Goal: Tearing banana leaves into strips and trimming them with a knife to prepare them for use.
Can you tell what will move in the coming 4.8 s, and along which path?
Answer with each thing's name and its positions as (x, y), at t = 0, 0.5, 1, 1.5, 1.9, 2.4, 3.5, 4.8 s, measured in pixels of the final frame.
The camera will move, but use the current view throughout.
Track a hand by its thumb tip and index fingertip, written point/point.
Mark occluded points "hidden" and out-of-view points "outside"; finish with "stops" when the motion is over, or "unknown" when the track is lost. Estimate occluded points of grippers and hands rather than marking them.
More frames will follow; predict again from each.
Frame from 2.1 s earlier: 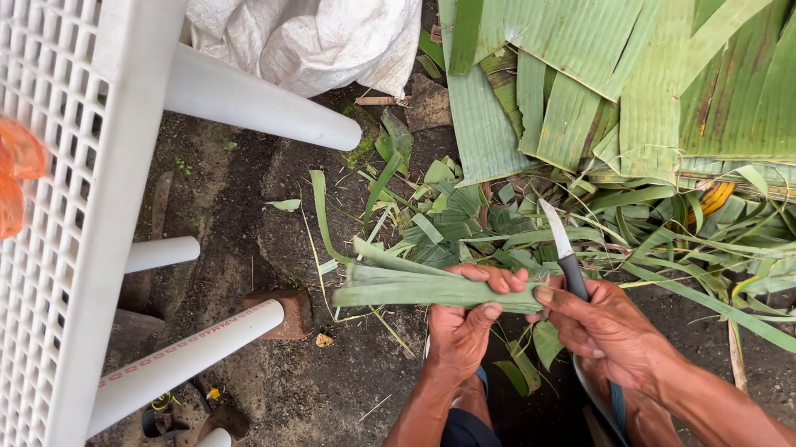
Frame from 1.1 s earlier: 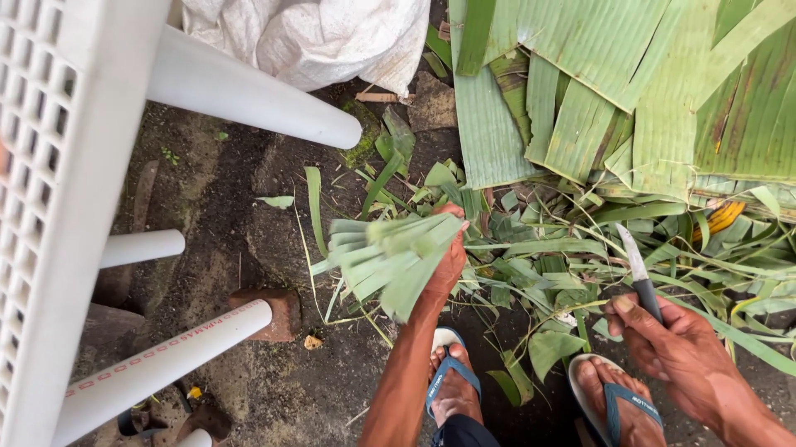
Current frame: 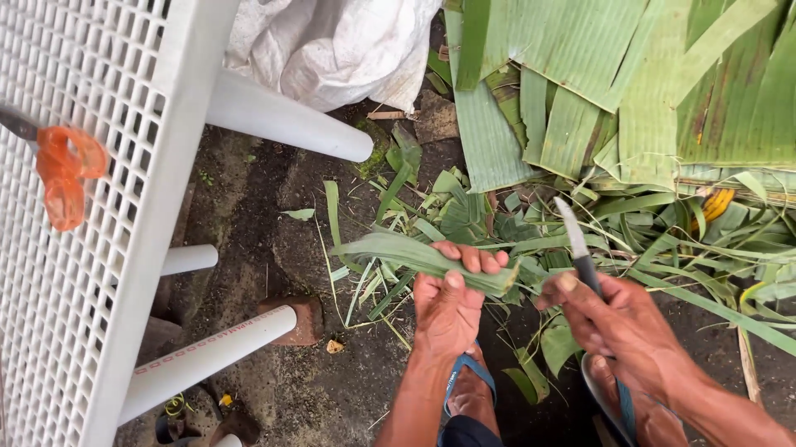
small knife with black handle: (582, 257) (580, 259) (571, 270) (600, 257) (578, 258) (677, 205) (593, 258) (586, 260)
bundle of banana leaf strips: (429, 260) (444, 257) (462, 249) (491, 236) (546, 233) (549, 242) (547, 233) (514, 256)
left hand: (458, 278)/(454, 255) (505, 301)/(504, 271) (470, 253)/(466, 224) (512, 273)/(516, 251) (542, 307)/(537, 297) (542, 302)/(544, 296) (533, 308)/(527, 301) (516, 282)/(531, 279)
right hand: (567, 286)/(551, 297) (551, 305)/(557, 303) (537, 306)/(539, 308) (568, 288)/(561, 272) (549, 292)/(600, 217) (629, 226)/(625, 229) (553, 291)/(611, 218) (593, 252)/(558, 228)

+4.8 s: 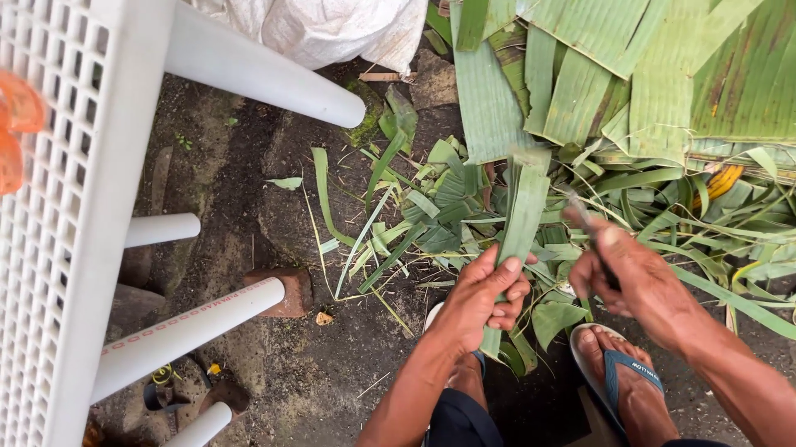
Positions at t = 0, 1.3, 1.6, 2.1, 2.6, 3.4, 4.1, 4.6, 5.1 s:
small knife with black handle: (595, 242) (598, 197) (612, 200) (609, 208) (596, 211) (568, 201) (571, 206) (569, 204) (560, 210)
bundle of banana leaf strips: (517, 236) (571, 170) (588, 172) (594, 179) (569, 188) (568, 169) (559, 178) (553, 179) (522, 228)
left hand: (518, 263)/(534, 260) (553, 198)/(573, 202) (568, 199)/(586, 204) (568, 206)/(587, 212) (553, 211)/(571, 217) (520, 186)/(553, 212) (531, 210)/(542, 209) (528, 210)/(539, 211) (484, 173)/(551, 204)
right hand: (604, 234)/(565, 207) (622, 197)/(586, 172) (633, 199)/(614, 185) (635, 206)/(612, 191) (623, 210)/(608, 198) (580, 212)/(563, 207) (585, 206)/(578, 205) (581, 209)/(570, 205) (583, 224)/(553, 189)

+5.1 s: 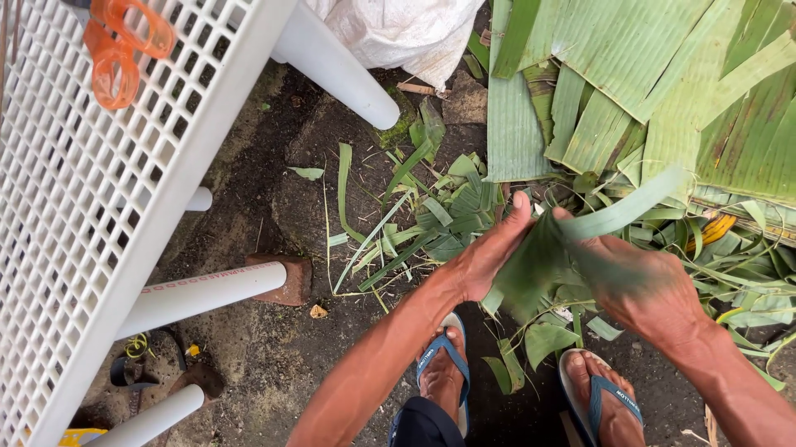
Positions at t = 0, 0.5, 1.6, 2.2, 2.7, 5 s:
small knife with black handle: (577, 243) (570, 247) hidden (557, 270) (562, 267) hidden
bundle of banana leaf strips: (541, 255) (515, 289) (425, 376) (518, 291) (531, 286) (422, 310)
left hand: (517, 197)/(571, 235) (551, 250)/(557, 263) (480, 360)/(479, 373) (509, 246)/(526, 245) (521, 236)/(533, 229) outside
right hand: (596, 258)/(572, 223) (587, 267)/(576, 212) (585, 362)/(588, 359) (533, 298)/(533, 282) (532, 286)/(543, 271) (430, 327)/(443, 302)

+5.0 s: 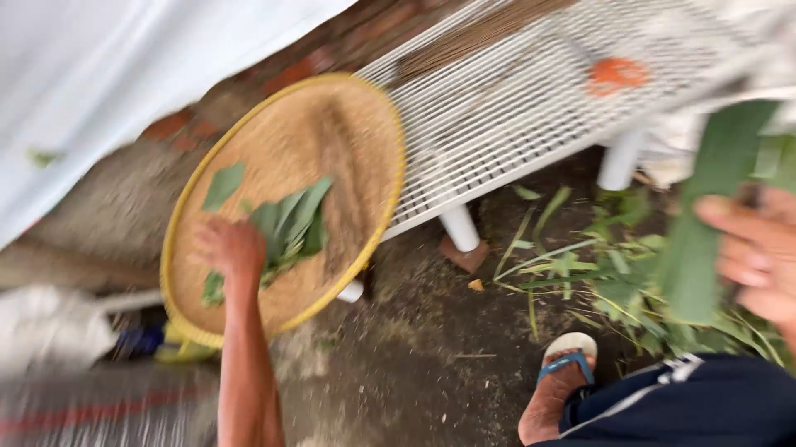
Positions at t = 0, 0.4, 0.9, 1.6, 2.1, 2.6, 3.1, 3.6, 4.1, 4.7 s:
small knife with black handle: hidden (674, 229) (731, 238) (708, 248) (703, 247) (696, 245) (695, 242) (701, 244) (696, 243) (666, 263)
bundle of banana leaf strips: (711, 211) (627, 261) (638, 224) (641, 218) (615, 214) (606, 216) (642, 230) (642, 228) (616, 219) (589, 199)
left hand: (246, 229)/(224, 223) (577, 256)/(573, 219) (632, 227)/(674, 237) (596, 200)/(660, 205) (610, 203)/(635, 215) (604, 207)/(627, 216) (644, 223)/(662, 236) (630, 220)/(653, 241) (603, 201)/(638, 216) (599, 196)/(615, 204)
right hand: (712, 220)/(728, 211) (631, 260)/(651, 264) (700, 250)/(693, 243) (671, 266)/(671, 258) (662, 255)/(666, 245) (668, 248)/(668, 243) (666, 250)/(665, 245) (671, 250)/(670, 248) (671, 251)/(665, 251) (637, 273)/(631, 257)

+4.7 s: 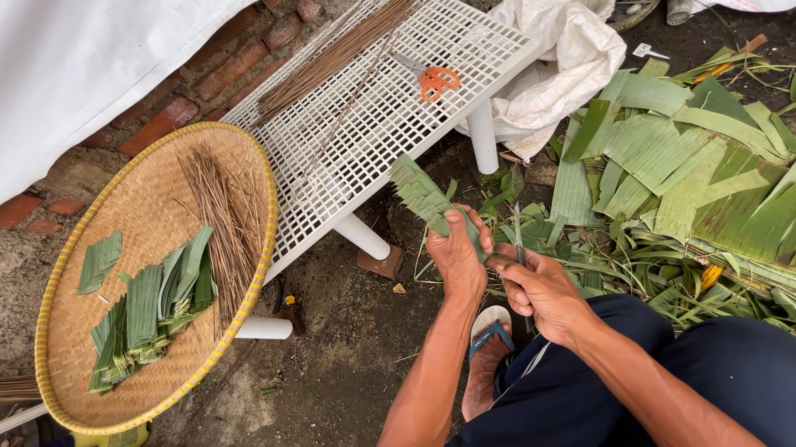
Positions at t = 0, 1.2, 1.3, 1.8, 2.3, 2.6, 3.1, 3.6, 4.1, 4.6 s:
small knife with black handle: (520, 252) (507, 253) (509, 246) (518, 236) (516, 239) (542, 228) (523, 237) (523, 236) (522, 241) (686, 161)
bundle of banana leaf strips: (442, 211) (437, 208) (438, 209) (440, 213) (452, 215) (451, 217) (476, 218) (485, 223) (486, 226) (475, 226)
left hand: (445, 208)/(465, 211) (450, 213)/(470, 224) (444, 213)/(469, 224) (451, 216)/(474, 231) (445, 210)/(466, 213) (446, 212)/(467, 215) (475, 215)/(493, 216) (487, 222)/(504, 220) (483, 220)/(501, 224) (477, 221)/(491, 224)
right hand: (499, 269)/(495, 253) (510, 278)/(503, 261) (500, 273)/(502, 258) (488, 262)/(504, 248) (486, 265)/(501, 249) (509, 253)/(522, 237) (509, 256)/(511, 250) (515, 258)/(522, 262) (506, 261)/(511, 261) (642, 187)/(645, 183)

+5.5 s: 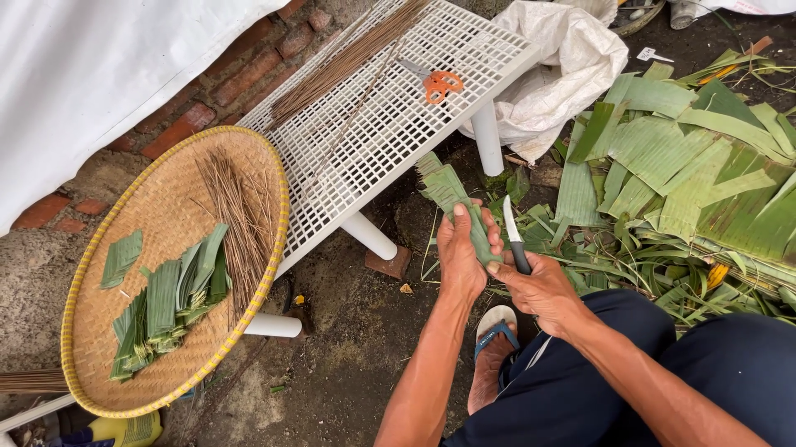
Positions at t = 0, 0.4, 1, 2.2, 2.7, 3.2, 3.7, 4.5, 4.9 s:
small knife with black handle: (516, 242) (528, 238) (529, 235) (521, 250) (526, 236) (526, 281) (530, 268) (518, 253) (516, 258)
left hand: (457, 206)/(476, 202) (482, 224)/(480, 184) (485, 217)/(479, 179) (483, 220)/(469, 177) (493, 227)/(478, 183) (488, 234)/(481, 186) (480, 233)/(472, 186) (465, 209)/(472, 197) (454, 202)/(466, 193)
right hand: (490, 265)/(496, 266) (505, 256)/(509, 262) (505, 251)/(509, 260) (509, 256)/(509, 263) (500, 262)/(524, 236) (524, 275)/(513, 280) (520, 266)/(514, 271) (498, 277)/(507, 262) (493, 284)/(500, 257)

